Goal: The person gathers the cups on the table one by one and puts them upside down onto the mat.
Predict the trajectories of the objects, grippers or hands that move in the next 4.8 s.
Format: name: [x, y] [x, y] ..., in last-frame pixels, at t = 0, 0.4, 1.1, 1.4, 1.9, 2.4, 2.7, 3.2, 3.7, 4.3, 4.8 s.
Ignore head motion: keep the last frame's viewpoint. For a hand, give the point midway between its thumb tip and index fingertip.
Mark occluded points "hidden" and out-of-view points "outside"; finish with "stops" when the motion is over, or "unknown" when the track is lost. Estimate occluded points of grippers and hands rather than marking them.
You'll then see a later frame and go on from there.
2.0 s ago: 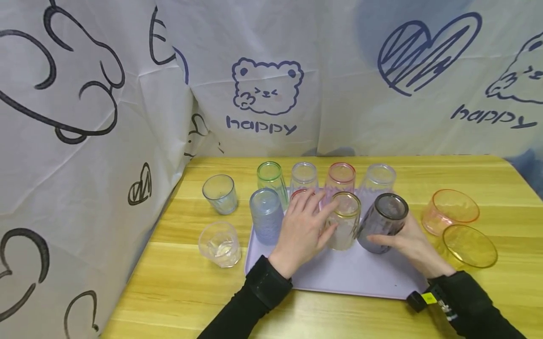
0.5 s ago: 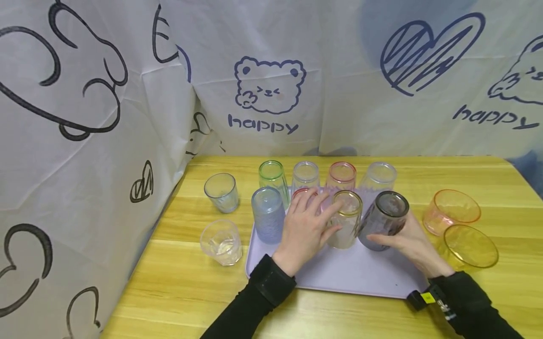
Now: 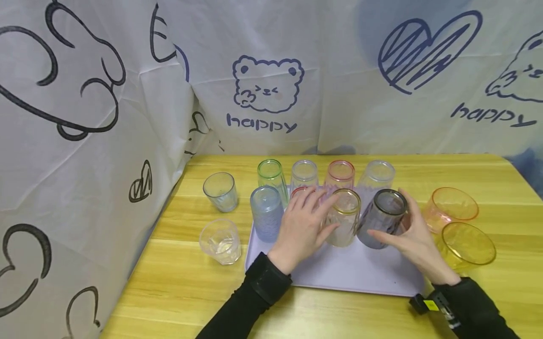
short clear faceted glass: [221, 242] [221, 242] [221, 242] [221, 242] [221, 242] [221, 242] [221, 242] [221, 242] [223, 245] [255, 247] [269, 233]
left hand: [333, 208] [332, 207] [322, 206] [293, 202] [238, 210] [233, 220] [236, 224] [237, 227] [238, 232] [251, 226] [254, 210]
right hand: [378, 207] [381, 206] [386, 195] [358, 193] [288, 211] [263, 228] [262, 232] [264, 232] [269, 228] [288, 216] [292, 216]

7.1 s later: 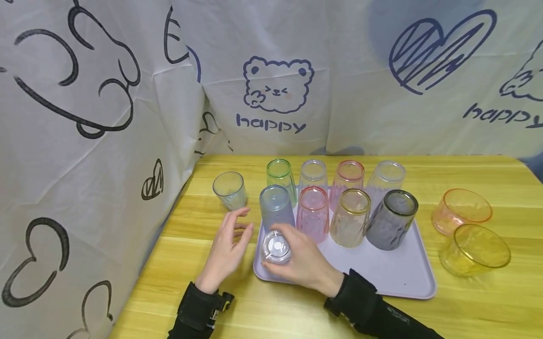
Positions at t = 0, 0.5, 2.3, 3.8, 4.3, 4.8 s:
left hand: [251, 215] [255, 219] [261, 228] [232, 209] [226, 179] [240, 173]

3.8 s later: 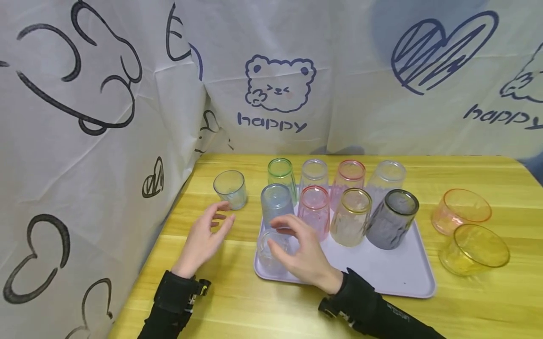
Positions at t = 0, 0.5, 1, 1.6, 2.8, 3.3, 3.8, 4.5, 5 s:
short blue-tinted glass: [231, 190] [231, 190] [231, 190] [232, 192] [224, 204] [221, 201] [230, 185] [282, 180] [315, 189]
left hand: [233, 208] [227, 178] [241, 172] [241, 178] [236, 194] [232, 189] [231, 170] [266, 164] [298, 170]
right hand: [268, 230] [247, 214] [245, 211] [246, 212] [247, 216] [252, 216] [267, 203] [311, 183] [332, 177]

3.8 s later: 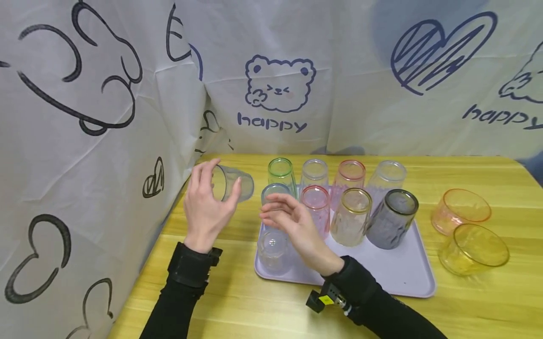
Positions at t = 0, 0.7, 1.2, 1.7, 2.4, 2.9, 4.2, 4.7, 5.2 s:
short blue-tinted glass: [231, 185] [283, 179] [316, 188] [323, 192] [324, 195] [330, 214] [312, 251] stops
left hand: [232, 170] [266, 164] [298, 170] [304, 173] [299, 181] [285, 216] [281, 240] [280, 240] [275, 239]
right hand: [267, 203] [311, 182] [332, 177] [329, 182] [330, 187] [323, 206] [294, 251] [297, 248] [313, 247]

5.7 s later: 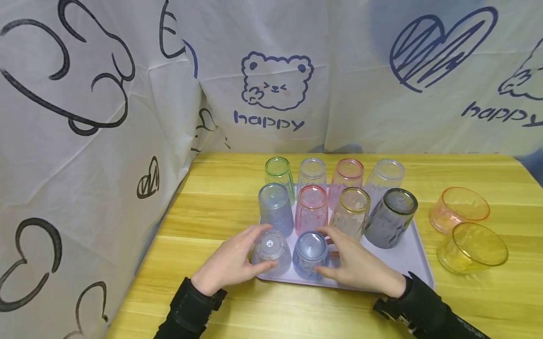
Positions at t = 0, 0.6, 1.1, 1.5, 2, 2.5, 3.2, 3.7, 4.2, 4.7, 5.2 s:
left hand: [273, 240] [272, 239] [271, 233] [287, 219] [345, 214] [399, 220] [439, 240] [430, 246] [422, 250] [419, 248] [413, 241]
right hand: [310, 247] [312, 245] [321, 240] [342, 234] [396, 228] [459, 218] [469, 229] [453, 232] [439, 237] [438, 239] [443, 238]

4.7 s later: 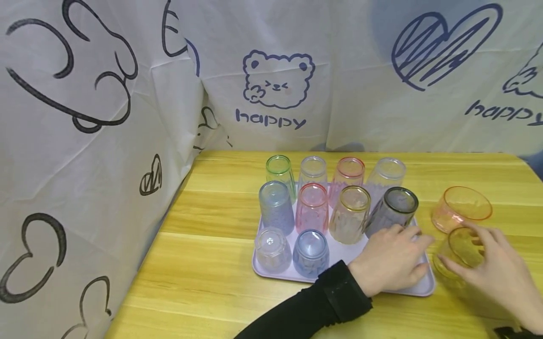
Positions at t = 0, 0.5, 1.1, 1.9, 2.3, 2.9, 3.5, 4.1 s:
short yellow glass: [464, 253] [463, 253] [444, 247] [391, 215] [379, 211] [375, 212] [370, 218] [361, 233]
left hand: [419, 247] [414, 241] [399, 224] [367, 196] [371, 200] [370, 204] [368, 210] [362, 228]
right hand: [439, 238] [444, 237] [433, 230] [395, 193] [380, 193] [380, 194] [376, 196] [383, 217]

